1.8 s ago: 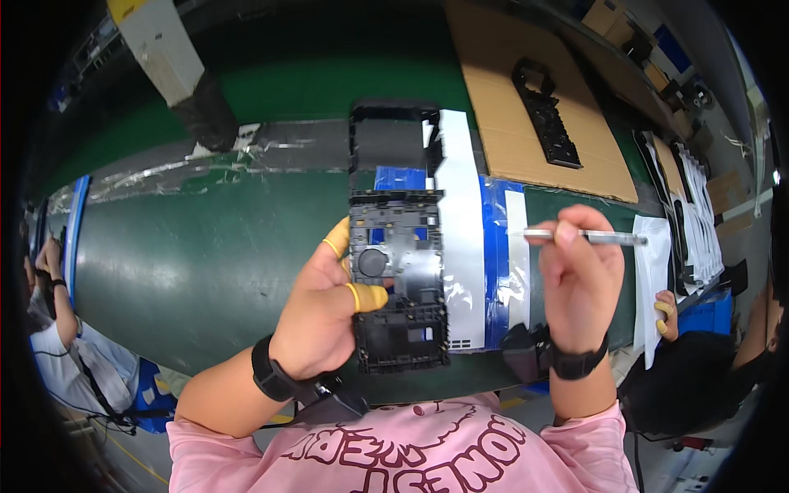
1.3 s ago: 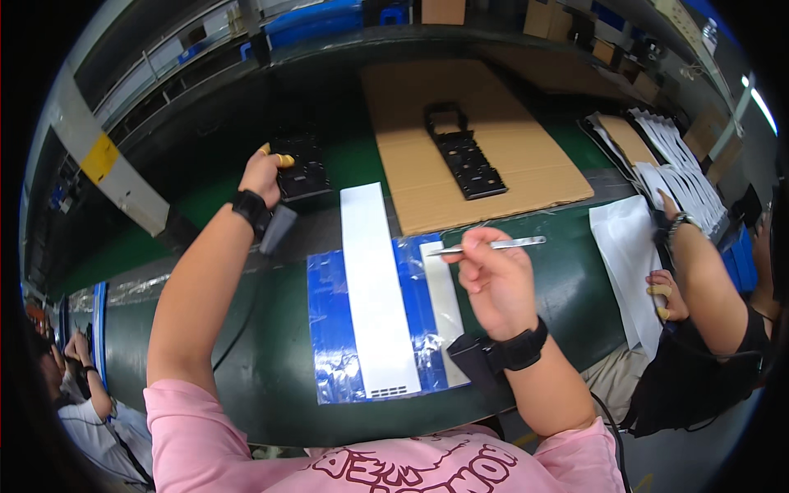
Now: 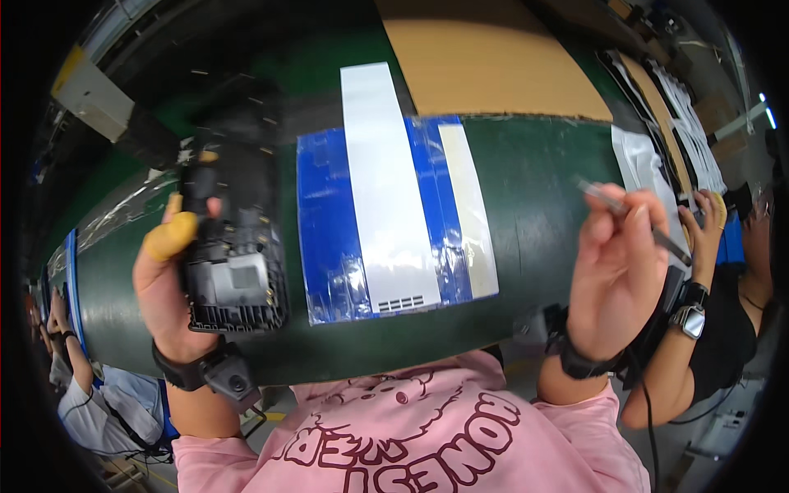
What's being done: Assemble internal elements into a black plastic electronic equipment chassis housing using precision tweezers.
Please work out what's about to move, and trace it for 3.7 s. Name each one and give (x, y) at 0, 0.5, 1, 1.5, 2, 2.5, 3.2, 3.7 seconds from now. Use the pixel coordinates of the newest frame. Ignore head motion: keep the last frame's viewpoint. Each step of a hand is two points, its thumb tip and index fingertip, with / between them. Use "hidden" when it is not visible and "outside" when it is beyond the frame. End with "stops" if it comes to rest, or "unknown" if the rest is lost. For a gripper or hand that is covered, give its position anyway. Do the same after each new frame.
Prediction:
black plastic chassis housing: (232, 210) (226, 222) (251, 206) (280, 229) (267, 233) (276, 237) (268, 238) (295, 232)
metal tweezers: (635, 222) (504, 280) (500, 283) (395, 296) (383, 291) (390, 288) (500, 287) (499, 287)
left hand: (177, 223)/(202, 176) (160, 259)/(186, 223) (202, 245)/(219, 198) (254, 248)/(273, 213) (246, 251)/(273, 213) (282, 286)/(272, 215) (223, 260)/(247, 216) (243, 245)/(274, 220)
right hand: (624, 210)/(612, 190) (473, 285)/(477, 278) (465, 290)/(469, 278) (361, 313)/(362, 285) (353, 305)/(353, 278) (356, 300)/(359, 273) (469, 291)/(477, 273) (472, 290)/(479, 274)

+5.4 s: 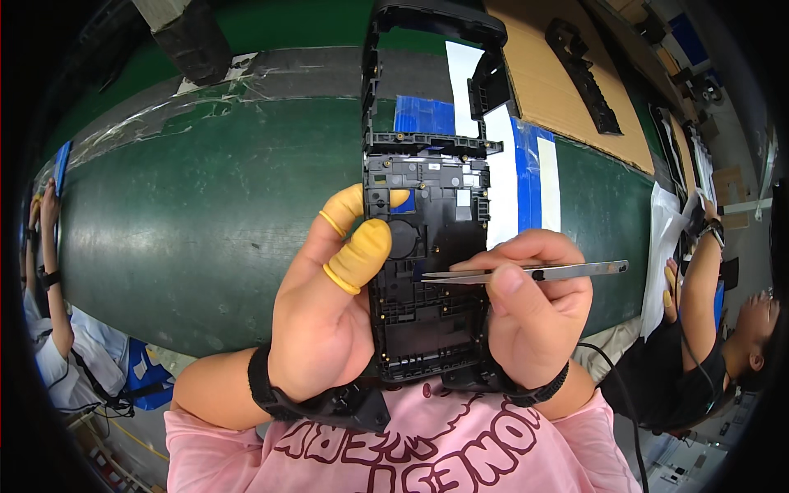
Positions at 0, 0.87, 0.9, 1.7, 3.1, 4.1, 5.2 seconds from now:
metal tweezers: (524, 272) (605, 264) (602, 264) (599, 264) (604, 255) (603, 255) (664, 227)
left hand: (380, 230)/(395, 185) (306, 341)/(326, 314) (311, 422)/(324, 411) (313, 425)/(314, 425) (312, 391)/(306, 379) (303, 347)/(296, 329) (275, 368)/(273, 359)
right hand: (502, 274)/(504, 247) (601, 258)/(598, 247) (600, 260)/(597, 248) (605, 255)/(606, 257) (612, 250)/(602, 238) (609, 251)/(602, 240) (662, 222)/(656, 214)

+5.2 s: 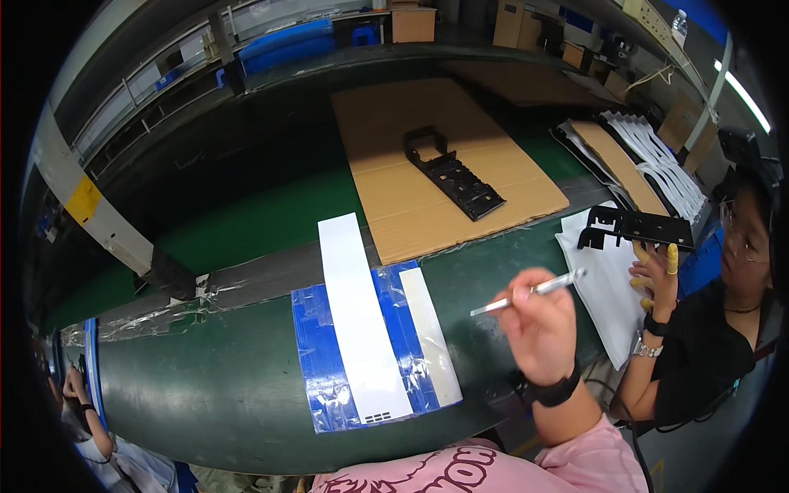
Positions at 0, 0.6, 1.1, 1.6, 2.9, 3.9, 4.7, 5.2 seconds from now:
black plastic chassis housing: (452, 176) (452, 176) (452, 176) (452, 176) (452, 176) (452, 176) (459, 176) (353, 174)
metal tweezers: (530, 292) (491, 232) (485, 233) (498, 235) (489, 232) (478, 232) stops
left hand: (307, 488)/(306, 481) outside (219, 332)/(242, 375) (259, 302)/(274, 282) (221, 319)/(266, 286) (248, 298)/(267, 287) (447, 181)/(428, 186) (318, 168)/(324, 165)
right hand: (522, 291)/(517, 286) (490, 227)/(489, 225) (483, 229)/(486, 228) (497, 229)/(494, 227) (494, 229)/(486, 226) (466, 235)/(464, 234) (459, 233)/(458, 232) (462, 227)/(461, 227)

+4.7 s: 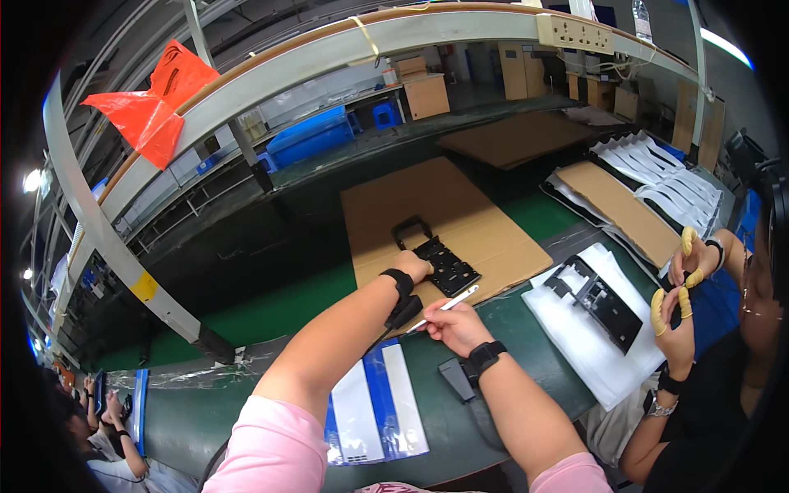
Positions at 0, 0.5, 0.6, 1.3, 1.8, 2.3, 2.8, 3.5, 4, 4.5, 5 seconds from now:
black plastic chassis housing: (438, 258) (331, 276) (306, 308) (288, 415) (270, 420) (277, 414) (279, 419) (277, 422) (274, 422) (278, 420) (291, 422)
metal tweezers: (444, 308) (447, 306) (449, 303) (407, 446) (410, 442) (408, 442) (340, 456) (330, 454) (329, 452) (334, 450) (346, 449)
left hand: (430, 264)/(417, 269) (309, 271)/(315, 268) (287, 307)/(294, 301) (287, 400)/(293, 388) (261, 404)/(277, 385) (272, 402)/(285, 382) (278, 414)/(291, 393) (274, 419)/(289, 395) (274, 420)/(286, 396) (286, 432)/(291, 397) (307, 453)/(301, 397)
right hand: (430, 312)/(430, 311) (434, 306)/(433, 306) (433, 303)/(432, 302) (392, 447)/(398, 437) (396, 445)/(401, 438) (397, 443)/(400, 434) (336, 459)/(341, 447) (324, 454)/(327, 442) (323, 453)/(326, 442) (328, 451)/(330, 440) (337, 450)/(342, 442)

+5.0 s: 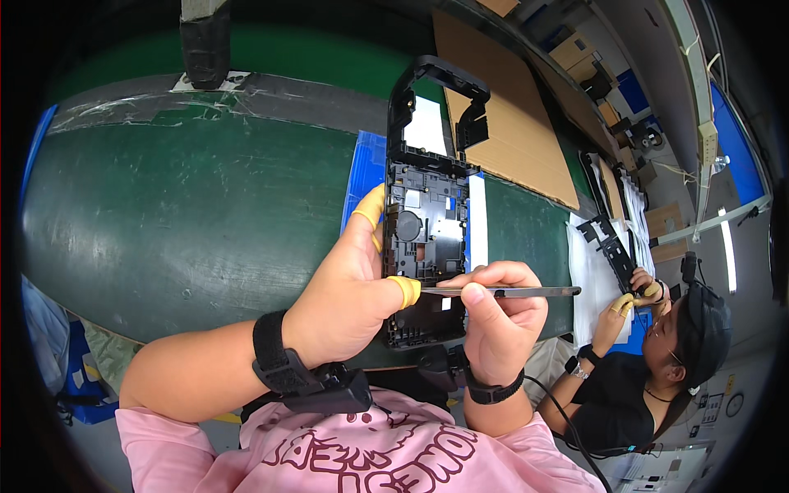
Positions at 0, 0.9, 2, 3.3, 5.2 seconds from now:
black plastic chassis housing: (428, 222) (424, 207) (413, 205) (378, 162) (429, 215)
metal tweezers: (498, 291) (527, 288) (506, 296) (484, 298) (491, 266)
left hand: (427, 289)/(409, 182) (396, 272)/(403, 176) (386, 228)/(393, 172) (340, 152)/(354, 121) (394, 205)/(414, 186)
right hand: (470, 290)/(480, 277) (529, 281)/(524, 274) (486, 288)/(486, 275) (459, 297)/(462, 285) (474, 267)/(482, 244)

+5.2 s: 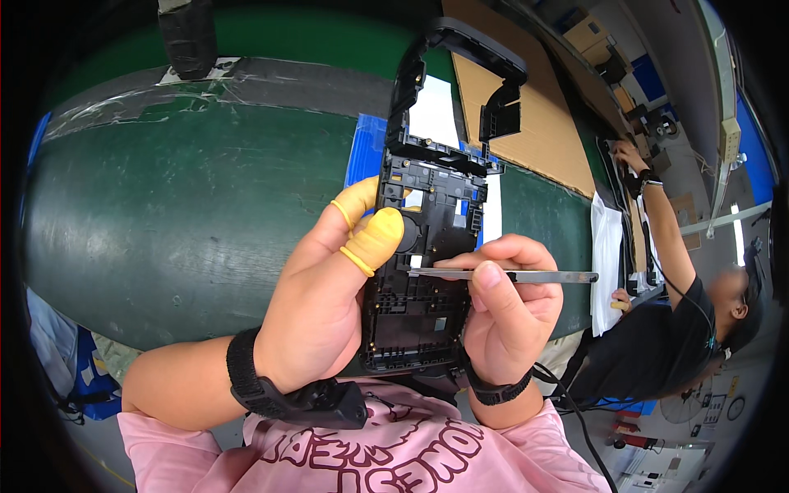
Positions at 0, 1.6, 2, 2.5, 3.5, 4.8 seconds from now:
black plastic chassis housing: (434, 216) (420, 218) (419, 218) (419, 218) (409, 108) outside
metal tweezers: (505, 275) (503, 266) (502, 266) (501, 266) (507, 172) (535, 180)

